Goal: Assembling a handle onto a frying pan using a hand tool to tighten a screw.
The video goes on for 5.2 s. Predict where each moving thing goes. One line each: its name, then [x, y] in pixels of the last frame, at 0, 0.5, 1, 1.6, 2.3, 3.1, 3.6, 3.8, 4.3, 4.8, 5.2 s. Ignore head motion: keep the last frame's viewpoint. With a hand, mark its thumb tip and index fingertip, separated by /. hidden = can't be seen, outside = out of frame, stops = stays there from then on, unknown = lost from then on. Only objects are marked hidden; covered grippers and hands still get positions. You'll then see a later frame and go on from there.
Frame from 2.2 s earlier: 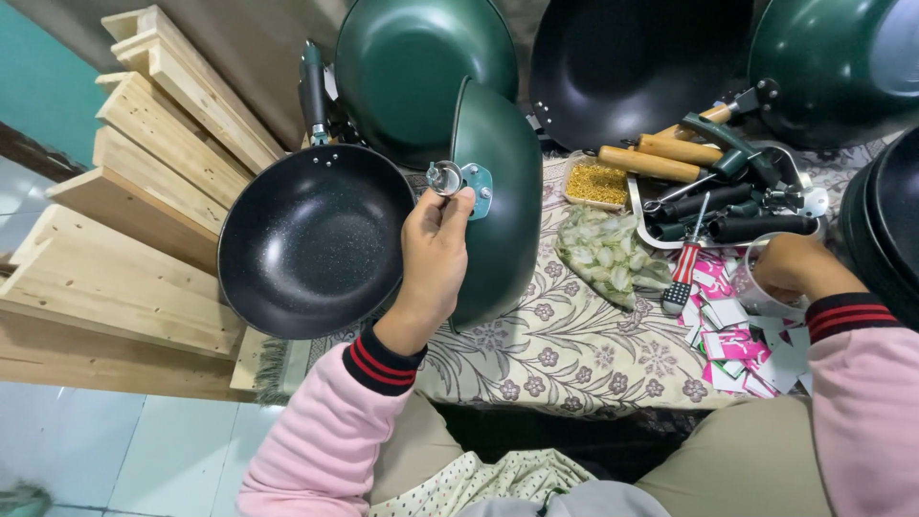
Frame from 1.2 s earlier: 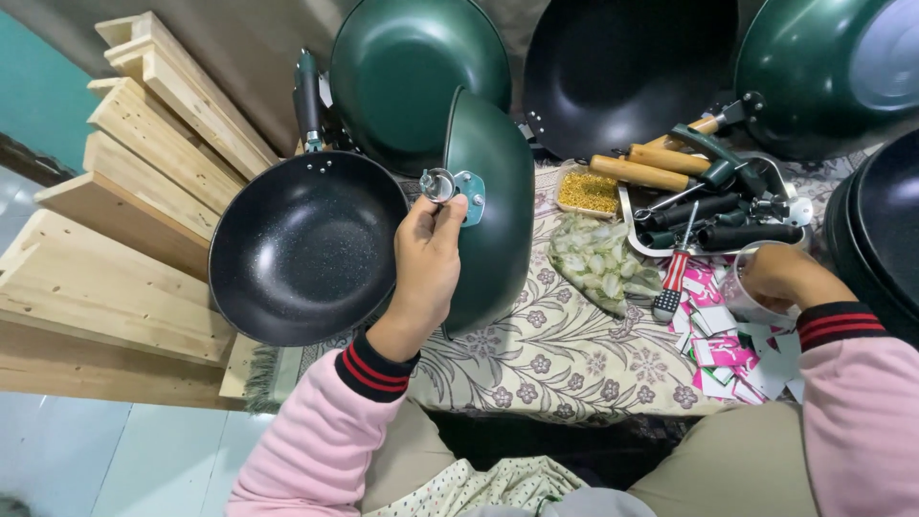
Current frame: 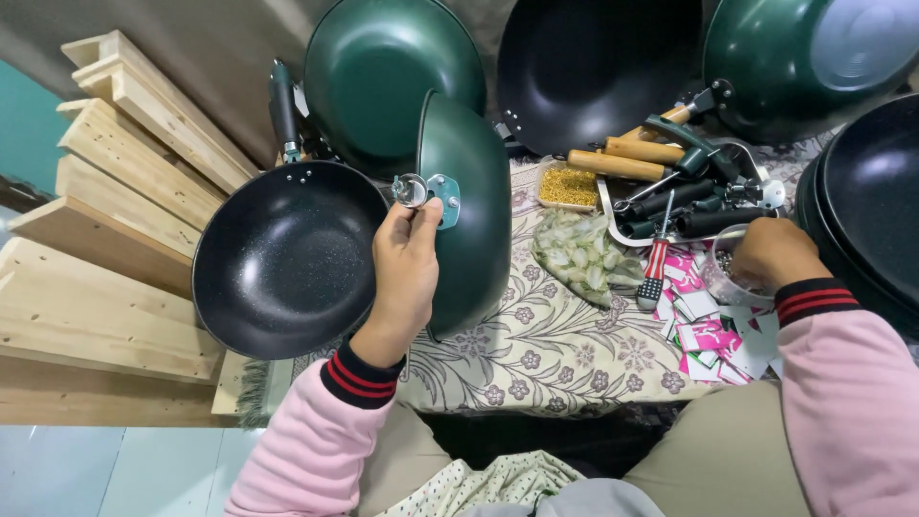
green wok with metal handle bracket: [471, 220] [476, 217] [476, 217] [477, 217] [477, 219] [474, 216] [478, 215] [479, 214] [479, 215] [489, 209] [498, 227]
left hand: [434, 202]/[445, 208] [437, 202]/[449, 207] [435, 201]/[447, 207] [438, 202]/[449, 210] [438, 202]/[449, 206] [436, 199]/[448, 209] [438, 199]/[450, 204] [440, 198]/[451, 202] [440, 198]/[452, 201] [450, 197]/[459, 209] [462, 202]/[476, 211]
right hand: [755, 277]/[759, 269] [756, 281]/[760, 281] [727, 272]/[741, 279] [746, 275]/[748, 273] [746, 276]/[750, 264] [750, 275]/[750, 271] [750, 276]/[755, 266] [741, 270]/[747, 276] [754, 272]/[753, 272] [701, 216]/[703, 218] [511, 183]/[506, 175]

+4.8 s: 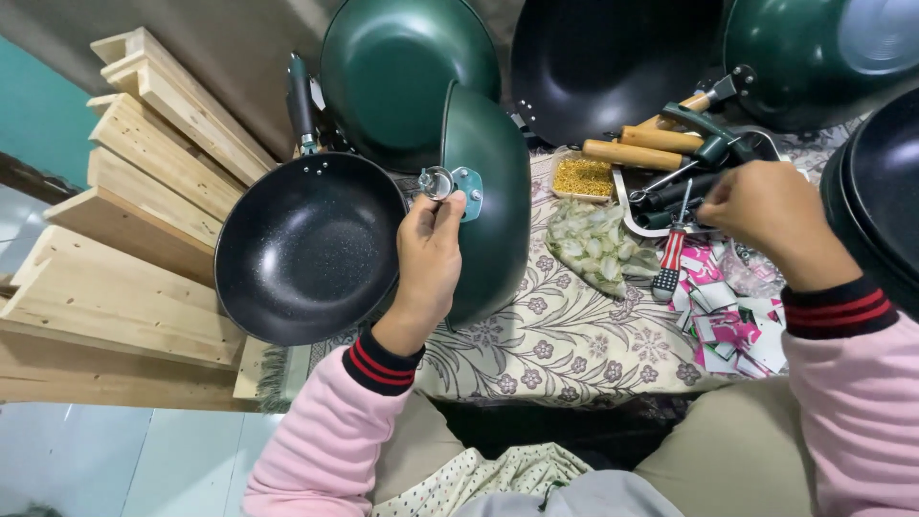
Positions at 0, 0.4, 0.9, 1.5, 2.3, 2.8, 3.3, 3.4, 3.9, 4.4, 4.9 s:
green wok with metal handle bracket: [494, 205] [502, 223] [495, 241] [500, 242] [503, 233] [501, 236] [505, 237] [504, 236] [503, 236] [508, 233] [511, 240]
left hand: [456, 194]/[466, 205] [468, 199]/[482, 207] [470, 201]/[486, 206] [472, 203]/[487, 214] [470, 202]/[488, 211] [470, 203]/[487, 207] [475, 204]/[488, 214] [476, 202]/[490, 214] [477, 202]/[492, 213] stops
right hand: [709, 211]/[712, 214] [516, 180]/[510, 172] [482, 179]/[479, 179] [484, 182]/[477, 170] [479, 180]/[479, 175] [496, 189]/[492, 177] [513, 187]/[498, 179] [510, 188]/[498, 179] [503, 187]/[495, 178] [494, 183]/[487, 171] [499, 182]/[495, 174]

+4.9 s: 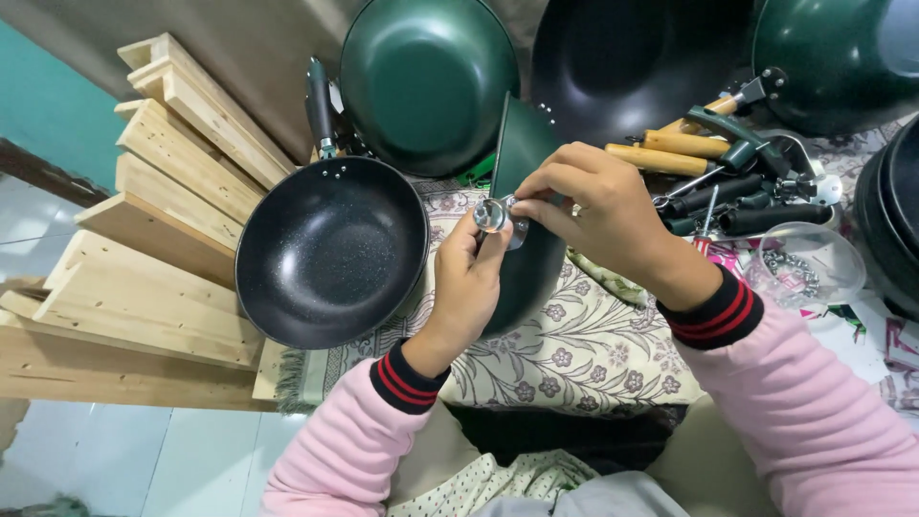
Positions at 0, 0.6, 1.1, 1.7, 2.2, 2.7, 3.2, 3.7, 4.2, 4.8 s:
left hand: [502, 219]/[517, 225] [500, 218]/[516, 223] [494, 215]/[512, 225] [500, 214]/[512, 226] [501, 213]/[508, 233] [497, 212]/[505, 227] [494, 213]/[503, 230] [496, 215]/[507, 226] [496, 212]/[506, 222] [501, 221]/[498, 189]

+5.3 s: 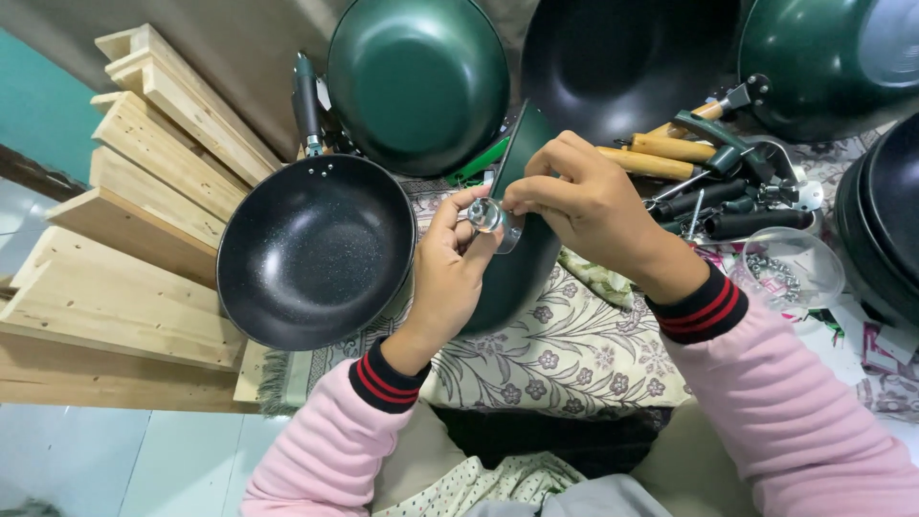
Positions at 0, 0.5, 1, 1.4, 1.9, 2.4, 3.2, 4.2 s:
green wok with metal handle bracket: [526, 251] [528, 257] [529, 255] [531, 253] [531, 274] [532, 245] [526, 210] [529, 205]
left hand: [496, 225]/[492, 192] [498, 226]/[496, 193] [501, 224]/[496, 192] [503, 225]/[491, 190] [520, 238]/[495, 207] [514, 235]/[501, 229] [499, 213]/[462, 242] [498, 214]/[467, 242]
right hand: [512, 188]/[503, 201] [517, 187]/[506, 200] [520, 189]/[509, 199] [514, 204]/[506, 186] [521, 221]/[525, 205] [539, 181]/[553, 183] [677, 165]/[676, 144] [777, 278]/[776, 268]

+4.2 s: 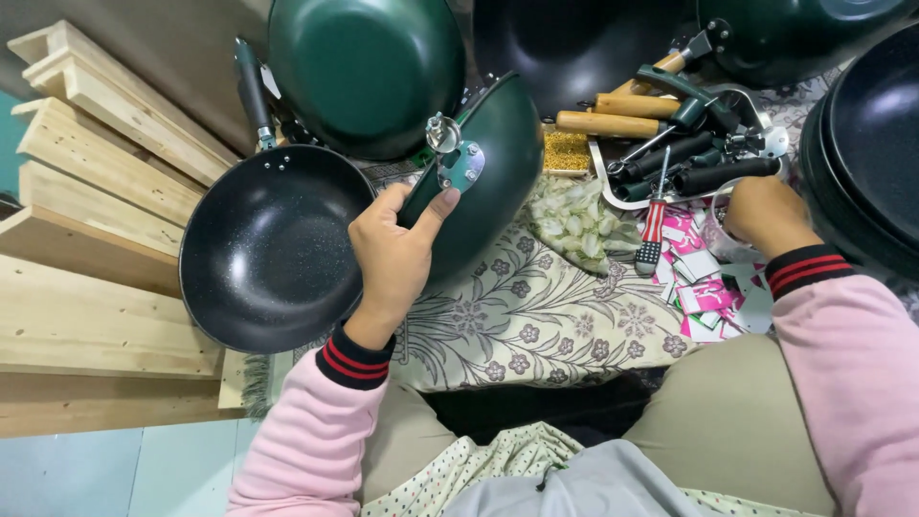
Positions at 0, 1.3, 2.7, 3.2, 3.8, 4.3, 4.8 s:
green wok with metal handle bracket: [485, 180] [482, 182] [513, 210] stops
left hand: [453, 191]/[426, 224] [454, 186]/[415, 225] [489, 206]/[445, 234] [491, 205]/[447, 236] [494, 206]/[452, 234] [491, 204]/[458, 227] [491, 205]/[459, 226]
right hand: [749, 229]/[748, 219] [726, 205]/[752, 199] [483, 172]/[474, 186] [480, 184]/[477, 199] stops

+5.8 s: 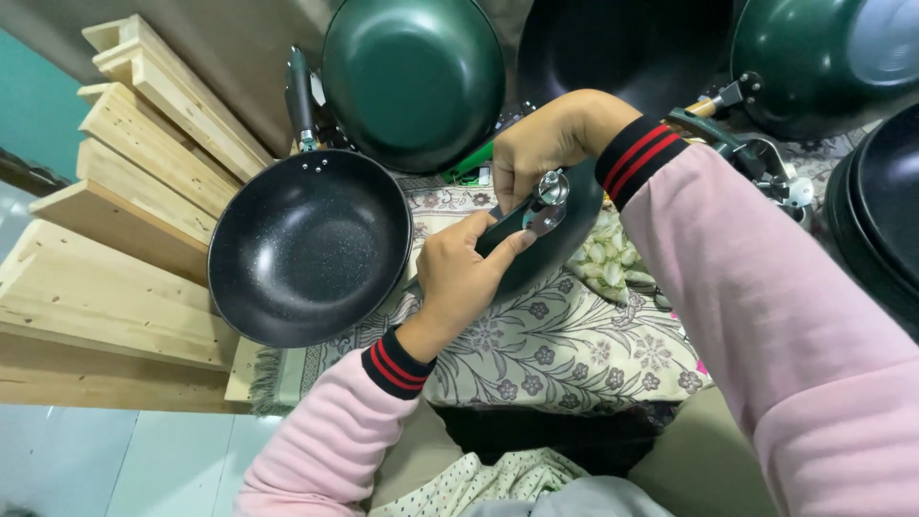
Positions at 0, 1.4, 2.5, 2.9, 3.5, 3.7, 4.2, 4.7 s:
green wok with metal handle bracket: [551, 238] [524, 218] [486, 194] [487, 193] [489, 192] [491, 191] [494, 192] [508, 194]
left hand: [529, 233]/[491, 252] [494, 215]/[508, 217] [457, 206]/[467, 187] [457, 204]/[468, 188] [458, 203]/[471, 188] [462, 204]/[476, 198] [467, 206]/[481, 197] [493, 212]/[506, 208]
right hand: [517, 209]/[511, 223] [613, 116]/[603, 99] [776, 275]/[751, 255] [761, 261]/[743, 262] [739, 259]/[740, 262] [740, 258]/[741, 261] [753, 253]/[765, 252] [532, 198]/[529, 191]

